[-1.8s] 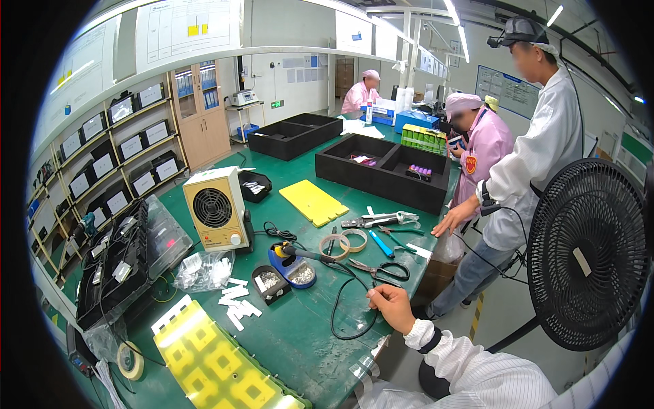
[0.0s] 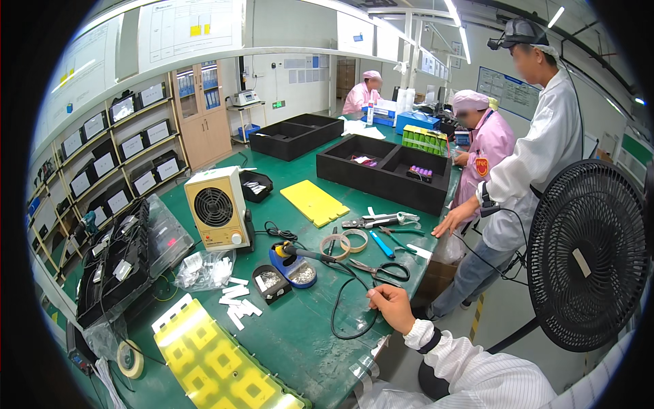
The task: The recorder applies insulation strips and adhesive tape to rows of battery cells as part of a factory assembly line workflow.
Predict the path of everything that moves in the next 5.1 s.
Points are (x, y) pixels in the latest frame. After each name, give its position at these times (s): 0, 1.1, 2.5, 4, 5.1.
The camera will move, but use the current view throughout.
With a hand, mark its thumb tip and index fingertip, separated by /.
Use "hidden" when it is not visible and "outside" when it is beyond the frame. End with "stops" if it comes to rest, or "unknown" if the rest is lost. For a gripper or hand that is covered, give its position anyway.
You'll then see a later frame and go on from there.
clear filament tape strip: hidden hidden (373, 369) outside outside
left hand: outside outside (395, 385)/(372, 387) outside outside

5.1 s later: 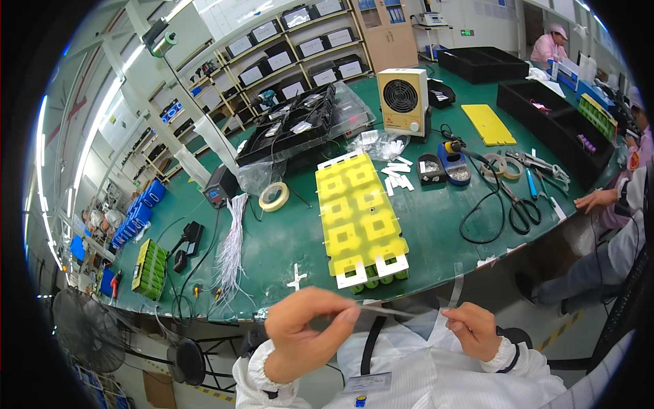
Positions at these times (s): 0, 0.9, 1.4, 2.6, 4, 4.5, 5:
clear filament tape strip: (401, 312) (370, 244) (376, 239) (367, 261) (359, 248) (357, 253) (356, 253)
left hand: (351, 312)/(345, 308) (311, 267)/(308, 261) (326, 259)/(322, 260) (299, 285)/(299, 281) (283, 259)/(282, 270) (280, 263)/(277, 274) (284, 265)/(282, 275)
right hand: (453, 321)/(446, 314) (454, 220)/(458, 210) (450, 196)/(456, 162) (430, 242)/(433, 237) (417, 226)/(416, 224) (411, 229)/(408, 233) (411, 229)/(408, 233)

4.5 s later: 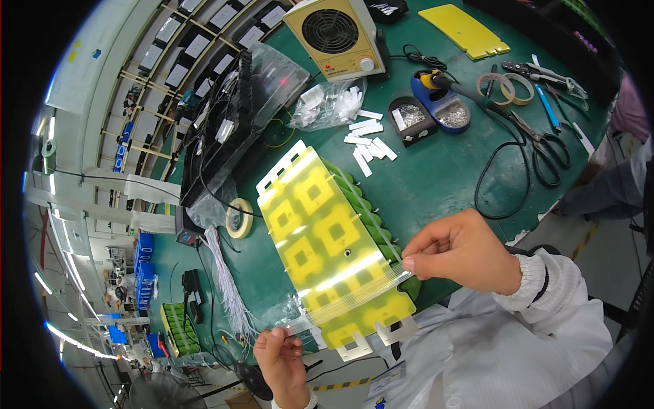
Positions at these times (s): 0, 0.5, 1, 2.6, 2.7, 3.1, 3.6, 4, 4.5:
clear filament tape strip: (349, 302) (348, 301) (354, 299) (362, 297) (363, 297) (357, 298) (357, 299) (358, 297) (351, 301)
left hand: (273, 330)/(277, 340) (278, 328)/(282, 338) (290, 324)/(292, 336) (291, 325)/(293, 336) (291, 325)/(293, 336) (294, 324)/(296, 334) (300, 321)/(301, 335) (302, 320)/(304, 332) (298, 320)/(307, 322)
right hand: (410, 264)/(407, 261) (410, 262)/(407, 258) (421, 253)/(419, 249) unknown

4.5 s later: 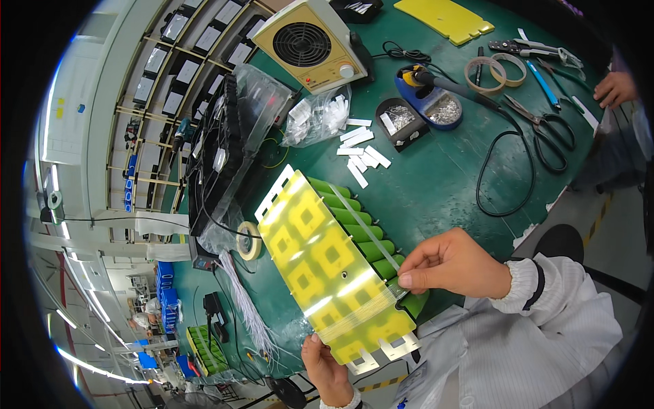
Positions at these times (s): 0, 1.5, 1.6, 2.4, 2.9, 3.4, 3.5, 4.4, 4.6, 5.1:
clear filament tape strip: (360, 315) (360, 315) (360, 316) (376, 293) (377, 291) (378, 291) (379, 291) (375, 295) (375, 297) (369, 300)
left hand: (313, 335)/(322, 336) (322, 333)/(329, 320) (321, 333)/(329, 320) (331, 327)/(334, 326) (351, 328)/(341, 315) (355, 329)/(342, 314) (356, 329)/(342, 313) (358, 338)/(338, 318) (363, 342)/(340, 318) (340, 339)/(331, 326)
right hand: (405, 280)/(402, 278) (401, 285)/(402, 280) (400, 285)/(403, 280) (419, 258)/(418, 249) (424, 248)/(423, 239) (421, 248)/(422, 240) (424, 250)/(423, 241) (422, 256)/(418, 244) (427, 266)/(419, 238) (420, 267)/(412, 243)

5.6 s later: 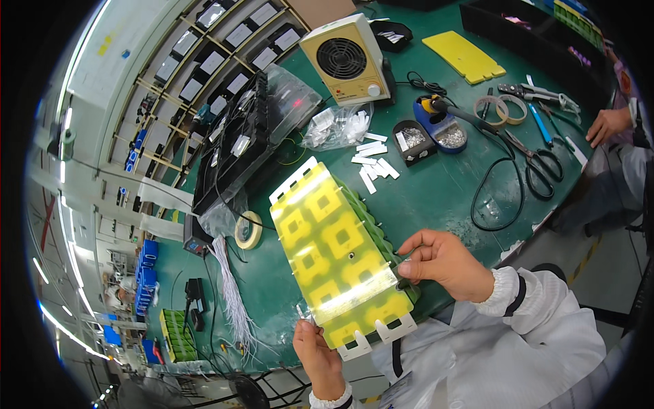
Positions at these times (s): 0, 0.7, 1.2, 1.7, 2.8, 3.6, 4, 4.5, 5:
left hand: (302, 322)/(316, 324) (306, 324)/(307, 327) (306, 324)/(304, 329) (307, 325)/(305, 328) (308, 326)/(303, 336) stops
right hand: (402, 268)/(402, 254) (398, 275)/(407, 261) (400, 274)/(413, 258) (400, 273)/(415, 259) (401, 273)/(417, 257) (408, 270)/(423, 254) (407, 272)/(423, 255) (408, 270)/(423, 253) (410, 268)/(425, 249)

